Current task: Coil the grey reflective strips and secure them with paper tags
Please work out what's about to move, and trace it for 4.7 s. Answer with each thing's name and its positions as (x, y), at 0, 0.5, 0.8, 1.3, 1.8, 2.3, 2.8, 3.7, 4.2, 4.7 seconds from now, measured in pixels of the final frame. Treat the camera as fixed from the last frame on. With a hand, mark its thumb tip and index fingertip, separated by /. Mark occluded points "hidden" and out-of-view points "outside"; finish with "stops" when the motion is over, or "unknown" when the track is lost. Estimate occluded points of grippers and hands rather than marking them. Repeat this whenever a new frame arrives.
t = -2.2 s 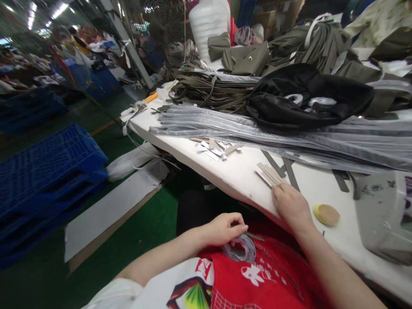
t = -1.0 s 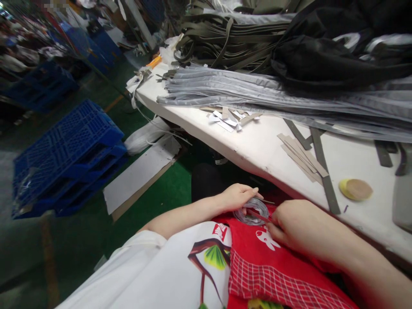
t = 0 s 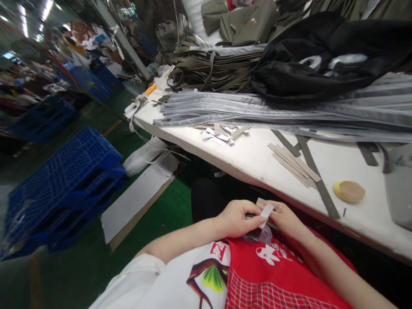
grey strap in clear sleeve: (259, 228) (261, 229) (262, 228) (263, 226) (277, 206) (285, 201) (279, 197) (267, 190) (263, 184) (268, 192)
white and brown paper tag: (265, 211) (265, 210) (267, 212) (267, 218) (276, 206) (278, 204) (279, 201) (270, 192) (266, 187) (267, 190)
piece of clear tape: hidden hidden hidden hidden hidden outside outside (276, 203) (284, 202) (280, 196)
left hand: (266, 220)/(267, 224) (266, 213)/(261, 214) (270, 219)/(258, 210) (272, 227)/(262, 216) (281, 200)/(275, 198) (283, 199)/(276, 197) (286, 197)/(279, 194) (275, 194)/(269, 189) (268, 183)/(263, 180) (276, 196)/(269, 189)
right hand: (257, 207)/(259, 216) (266, 210)/(266, 222) (264, 214)/(263, 220) (269, 218)/(265, 221) (317, 214)/(311, 193) outside outside (274, 203)/(271, 204) (286, 204)/(286, 212) (275, 202)/(273, 207)

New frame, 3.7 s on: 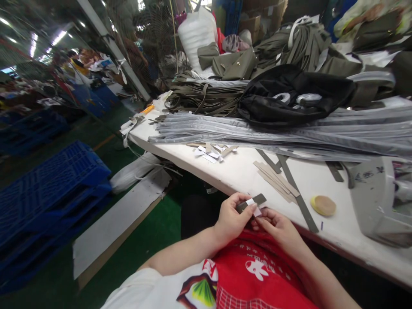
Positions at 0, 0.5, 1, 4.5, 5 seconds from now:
grey strap in clear sleeve: (250, 205) (248, 200) (252, 206) (286, 94) (286, 94)
left hand: (258, 208)/(253, 204) (250, 198)/(247, 195) (258, 210)/(253, 204) (207, 173)/(203, 159) (161, 127)/(181, 125)
right hand: (256, 217)/(255, 219) (266, 217)/(267, 226) (257, 216)/(257, 222) unknown

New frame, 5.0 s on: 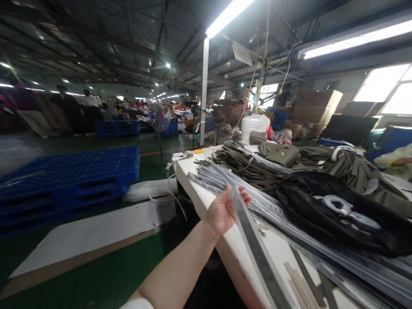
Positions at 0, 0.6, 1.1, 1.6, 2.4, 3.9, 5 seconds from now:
grey strap in clear sleeve: (257, 249) (220, 212) (207, 292) outside outside (248, 288) (242, 279)
left hand: (227, 186)/(242, 192) (197, 197)/(199, 206) outside outside outside (245, 276)/outside (238, 282)/(233, 294)

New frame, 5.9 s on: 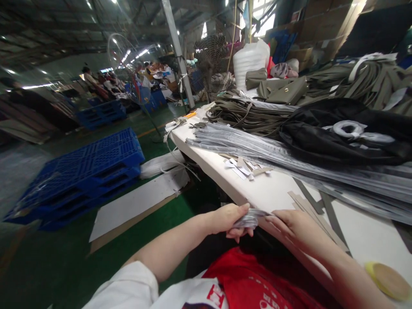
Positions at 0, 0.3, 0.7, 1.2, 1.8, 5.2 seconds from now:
grey strap in clear sleeve: (250, 219) (252, 211) (253, 262) (253, 264) (253, 270) (271, 283)
long brown paper strip: (261, 171) (261, 171) (261, 171) (255, 170) (293, 195) (306, 186)
left hand: (248, 203)/(251, 235) (240, 187)/(258, 213) (259, 238)/(266, 234) (255, 255)/(258, 262) (263, 251)/(264, 263) (288, 268)/(281, 276)
right hand: (268, 217)/(269, 228) (255, 219)/(249, 231) (255, 259)/(256, 260) (259, 172)/(255, 172) (322, 216)/(322, 209) outside

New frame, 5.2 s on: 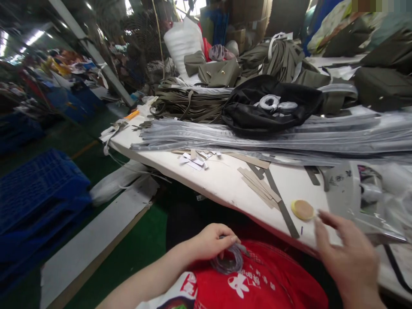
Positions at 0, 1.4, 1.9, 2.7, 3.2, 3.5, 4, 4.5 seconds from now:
grey strap in clear sleeve: (228, 258) (223, 257) (223, 254) (220, 258) (222, 252) (219, 255) (224, 257) (223, 256)
white and brown paper tag: hidden hidden hidden (256, 175) (231, 261) (231, 252) (231, 240) (228, 239)
short brown paper strip: hidden (239, 196) (241, 197) (247, 197) stops
left hand: (238, 239)/(237, 246) (230, 237)/(234, 244) (230, 237)/(234, 243) (228, 238)/(232, 243) (228, 230)/(232, 239) (226, 234)/(230, 240) (231, 242)/(230, 248) (228, 238)/(228, 244)
right hand: (323, 228)/(322, 213) (249, 204)/(250, 203) (250, 202)/(252, 203) (264, 186)/(265, 182) (237, 259)/(247, 269) (228, 247)/(233, 250) (232, 224)/(233, 240) (229, 235)/(227, 242)

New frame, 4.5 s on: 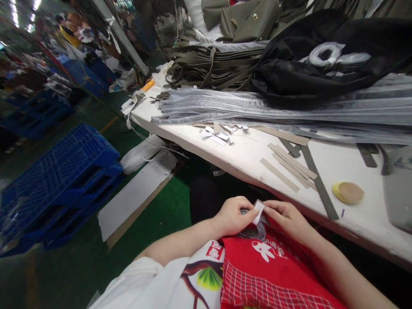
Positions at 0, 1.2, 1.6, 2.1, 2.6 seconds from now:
grey strap in clear sleeve: (253, 226) (277, 205) (279, 203) (281, 204) (270, 190)
white and brown paper tag: (258, 211) (273, 206) (273, 204) (276, 205) (275, 196)
piece of clear tape: hidden hidden outside outside (327, 208)
left hand: (259, 211)/(257, 215) (280, 199)/(276, 196) (280, 197)/(275, 194) (283, 198)/(276, 194) (277, 191)/(272, 185)
right hand: (261, 208)/(257, 214) (339, 221)/(327, 204) outside outside (330, 212)/(325, 216)

